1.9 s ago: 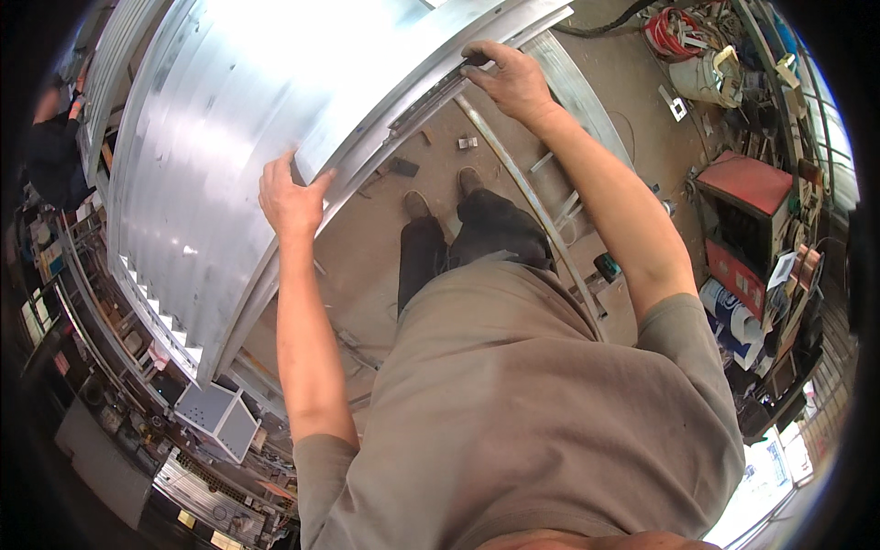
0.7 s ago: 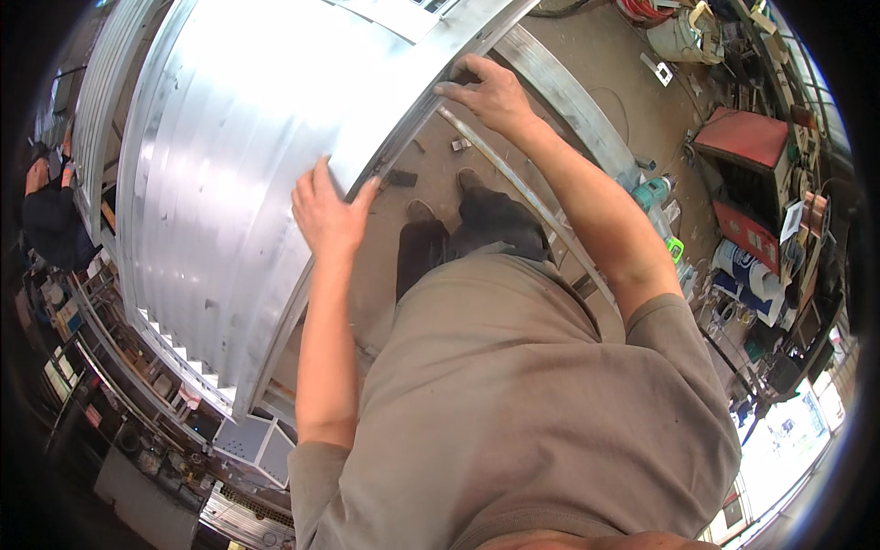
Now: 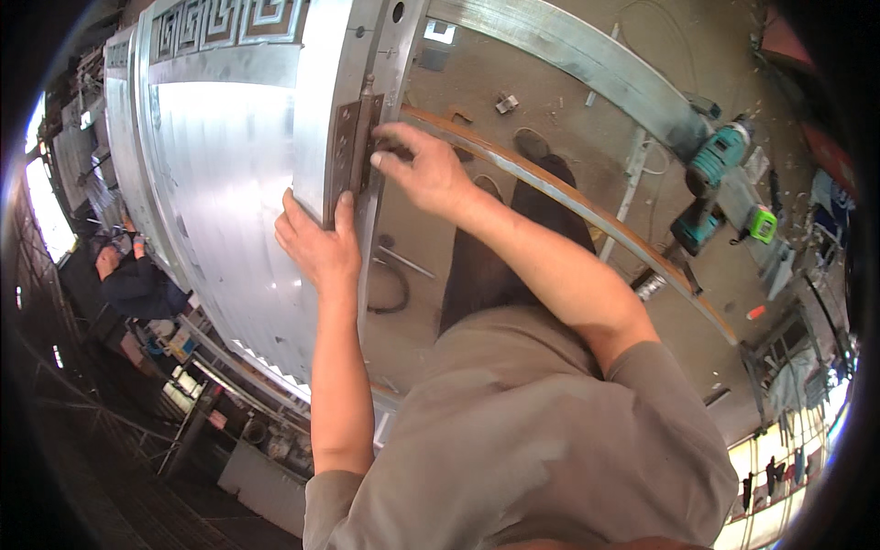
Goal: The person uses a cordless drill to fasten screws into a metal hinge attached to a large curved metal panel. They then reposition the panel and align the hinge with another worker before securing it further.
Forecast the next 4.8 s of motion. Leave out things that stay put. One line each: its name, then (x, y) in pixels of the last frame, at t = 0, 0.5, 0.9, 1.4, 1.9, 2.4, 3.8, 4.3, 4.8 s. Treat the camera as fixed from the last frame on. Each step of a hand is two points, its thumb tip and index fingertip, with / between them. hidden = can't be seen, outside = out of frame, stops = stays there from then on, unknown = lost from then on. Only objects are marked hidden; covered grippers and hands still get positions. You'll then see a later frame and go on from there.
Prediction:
large silver metal door panel: (247, 179) (258, 132) (271, 142) (280, 181) (294, 182) (284, 186) (279, 167) (259, 183) (257, 186)
left hand: (347, 198)/(285, 193) (327, 202)/(269, 181) (326, 199)/(273, 186) (319, 200)/(271, 197) (319, 199)/(264, 198) (316, 201)/(264, 194) (305, 205)/(263, 197) (293, 211)/(244, 209) (290, 213)/(241, 213)
right hand: (378, 160)/(379, 132) (356, 180)/(355, 148) (372, 181)/(364, 155) (432, 85)/(428, 76) (364, 87)/(351, 67) (346, 96)/(318, 89) (376, 85)/(361, 66) (385, 82)/(372, 68) (390, 86)/(375, 72)

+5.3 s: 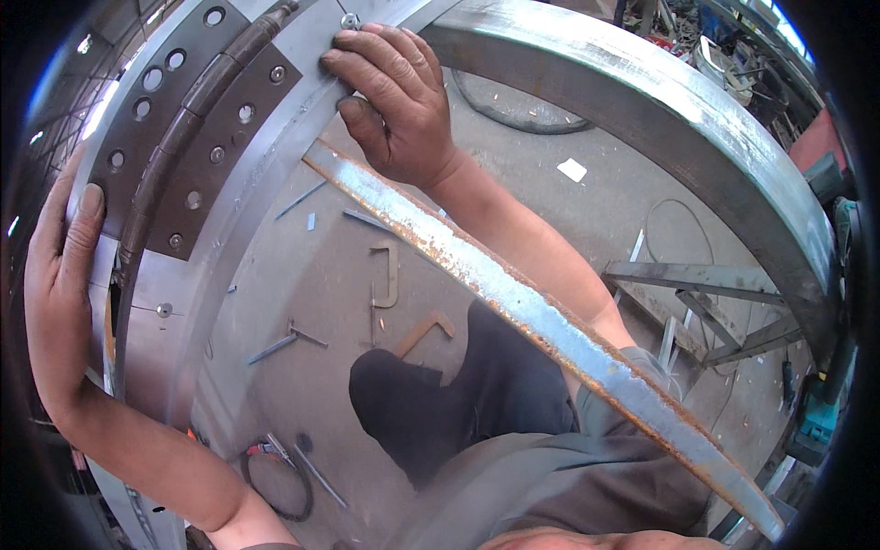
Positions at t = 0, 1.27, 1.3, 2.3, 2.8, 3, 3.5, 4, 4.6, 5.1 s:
left hand: (89, 196)/(80, 160) (100, 192)/(93, 151) (100, 191)/(93, 150) stops

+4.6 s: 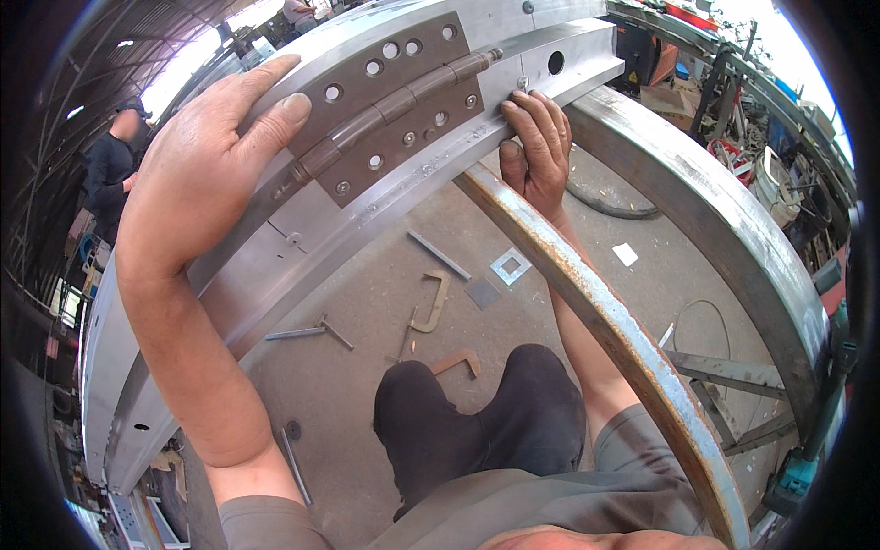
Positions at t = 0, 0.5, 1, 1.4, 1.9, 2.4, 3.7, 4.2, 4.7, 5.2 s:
large silver metal door panel: (316, 49) (317, 49) (317, 50) (316, 51) (280, 80) (196, 167) (201, 172) (195, 183) (198, 175) (189, 184)
left hand: (294, 106)/(273, 67) (293, 105)/(275, 68) (292, 105)/(275, 67) (295, 105)/(277, 68) (249, 114)/(229, 91) (155, 273)/(120, 236) (159, 304)/(104, 281) (151, 305)/(105, 280) stops

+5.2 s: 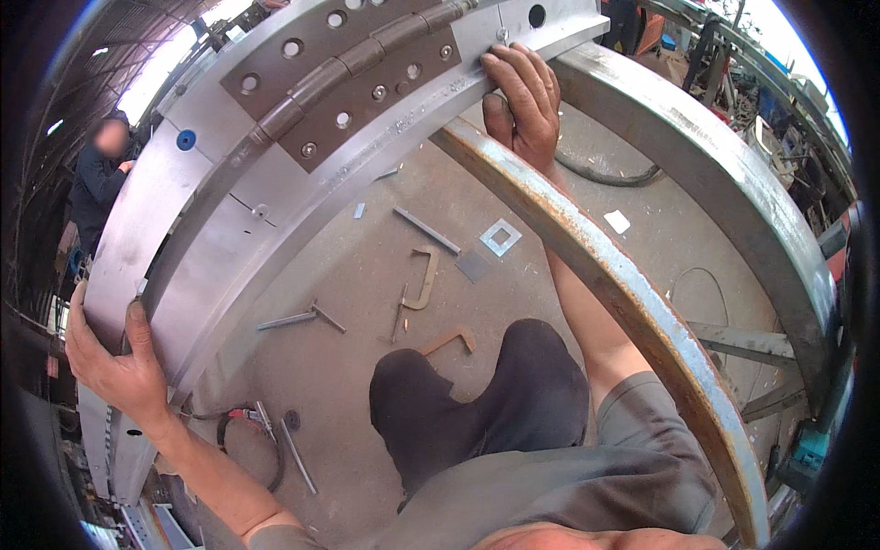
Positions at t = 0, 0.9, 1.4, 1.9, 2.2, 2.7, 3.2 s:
left hand: (127, 300)/(79, 283) (123, 302)/(75, 284) (127, 301)/(77, 282) (129, 299)/(78, 282) (132, 298)/(78, 282) (133, 299)/(80, 285) (152, 292)/(89, 280)
right hand: (484, 93)/(485, 61) (484, 95)/(483, 58) (487, 93)/(485, 60) (488, 94)/(488, 61) (488, 94)/(486, 65) (488, 94)/(486, 63) (509, 92)/(498, 60)

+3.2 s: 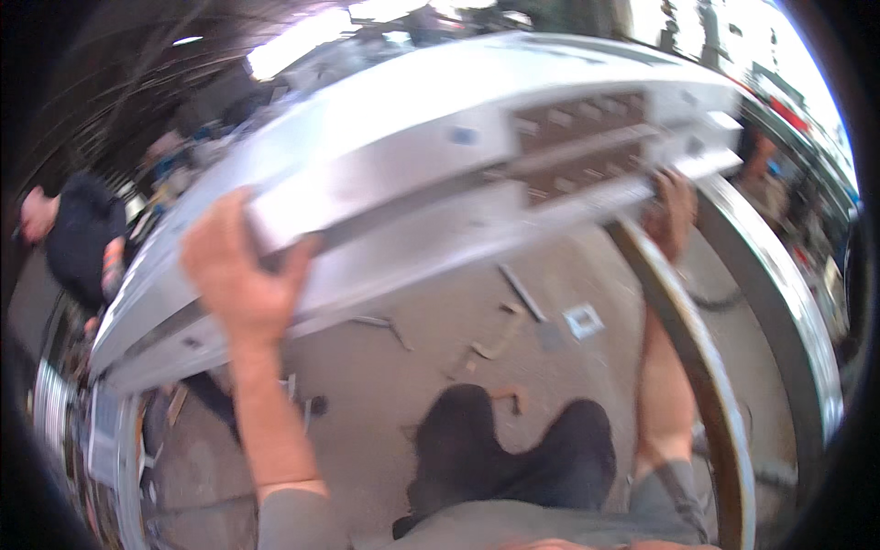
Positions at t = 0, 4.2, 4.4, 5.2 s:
large silver metal door panel: (364, 124) (186, 248) (187, 245) (315, 156)
left hand: (309, 235)/(243, 187) (344, 224)/(261, 181) (339, 225)/(264, 180) (334, 234)/(265, 185)

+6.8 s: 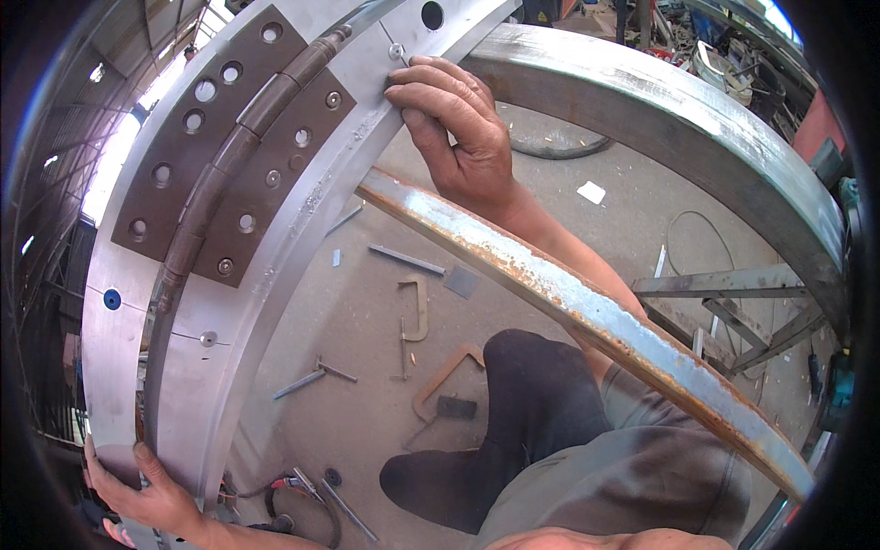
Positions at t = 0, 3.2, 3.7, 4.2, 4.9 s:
large silver metal door panel: (110, 268) hidden (156, 220) (109, 227) (98, 220)
right hand: (404, 116)/(392, 99) (433, 109)/(420, 79) (433, 38)/outside outside outside

